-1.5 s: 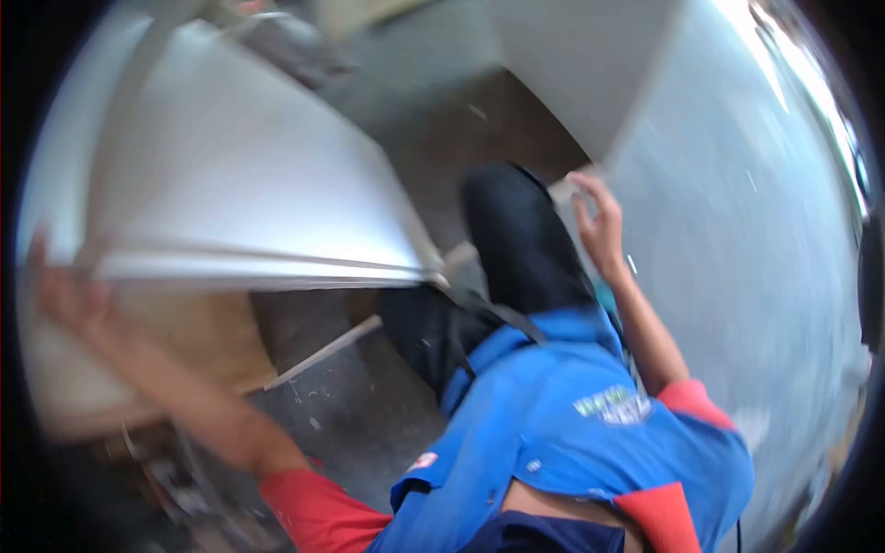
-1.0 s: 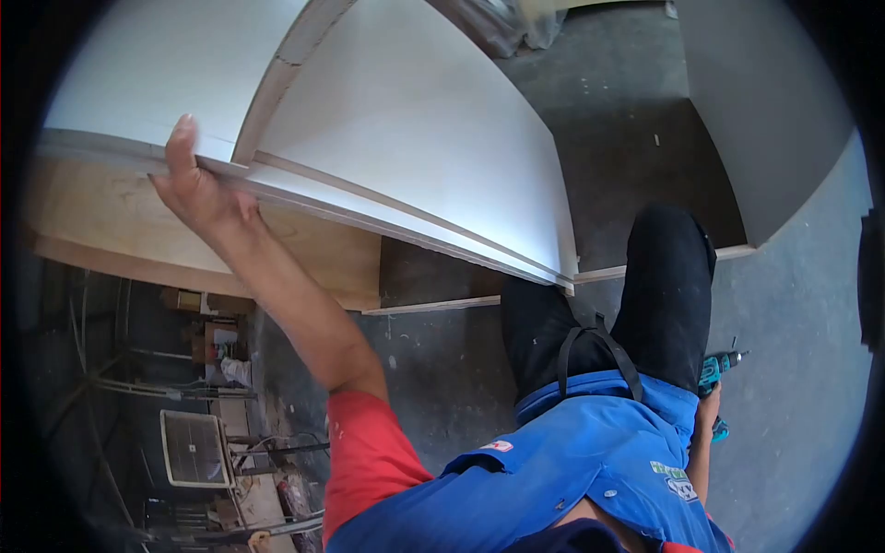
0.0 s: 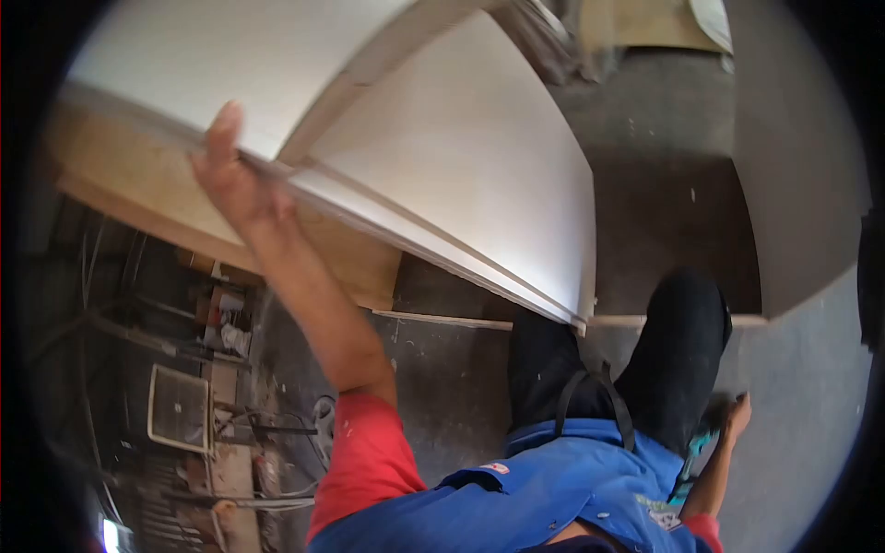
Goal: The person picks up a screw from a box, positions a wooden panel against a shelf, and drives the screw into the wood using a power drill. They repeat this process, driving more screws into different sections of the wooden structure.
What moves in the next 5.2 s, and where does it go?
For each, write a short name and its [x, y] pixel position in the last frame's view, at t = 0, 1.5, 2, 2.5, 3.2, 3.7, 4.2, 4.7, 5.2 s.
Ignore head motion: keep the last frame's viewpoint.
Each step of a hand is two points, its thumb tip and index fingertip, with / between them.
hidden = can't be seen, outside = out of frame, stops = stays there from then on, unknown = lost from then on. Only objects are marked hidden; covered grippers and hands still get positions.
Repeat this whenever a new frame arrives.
teal and black cordless drill: [694, 463] [694, 463] [694, 463] [694, 463] [724, 460] [700, 432] [614, 254] [545, 81] [523, 74]
small metal screw: hidden hidden hidden hidden hidden [758, 214] [464, 107] [338, 118] [333, 125]

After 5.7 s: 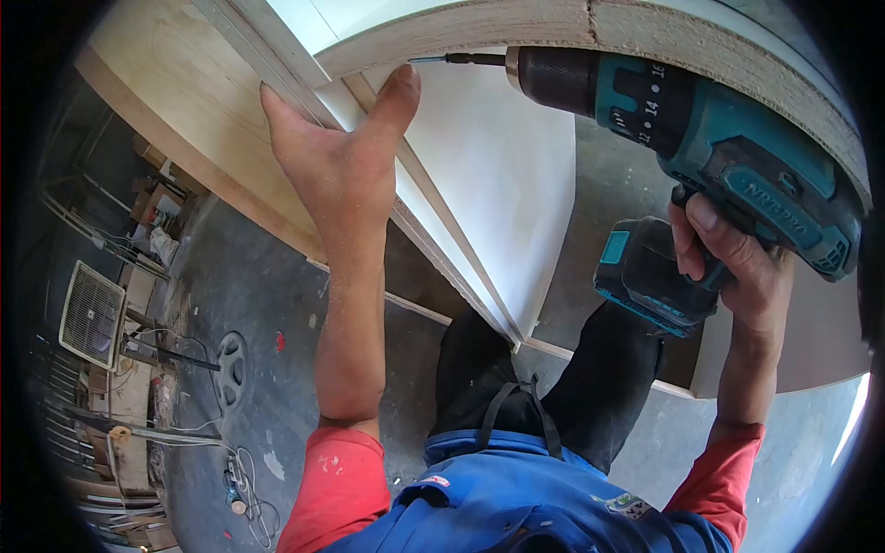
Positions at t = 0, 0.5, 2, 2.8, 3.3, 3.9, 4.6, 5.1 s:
teal and black cordless drill: [719, 166] [716, 160] [714, 163] [701, 159] [694, 156] [691, 164] [699, 172] [702, 169]
small metal screw: [427, 59] [434, 70] [432, 77] [424, 80] [428, 82] [434, 84] [433, 84] [441, 87]
left hand: [418, 67]/[331, 43] [418, 67]/[330, 44] [413, 63]/[319, 40] [410, 62]/[322, 45] [414, 80]/[324, 59] [429, 119]/[352, 91] stops
right hand: [694, 203]/[686, 193] [693, 197]/[689, 200] [673, 199]/[670, 196] [660, 190]/[656, 165] [648, 210]/[645, 163] [656, 182]/[656, 181] [663, 188]/[663, 186] [661, 194]/[666, 198]

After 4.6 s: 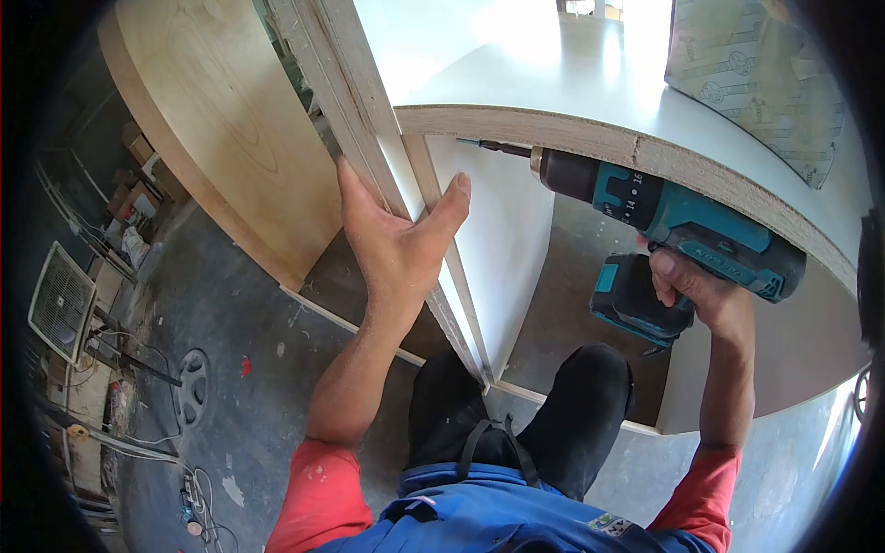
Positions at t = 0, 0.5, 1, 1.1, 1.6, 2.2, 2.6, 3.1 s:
teal and black cordless drill: [680, 238] [682, 234] [679, 237] [679, 232] [676, 230] [673, 223] [673, 225] [663, 213]
right hand: [653, 252]/[650, 249] [648, 255]/[651, 258] [649, 251]/[654, 239] [647, 252]/[653, 239] [653, 253]/[651, 234] [649, 251]/[650, 230] [658, 245]/[651, 220] [657, 224]/[651, 204]

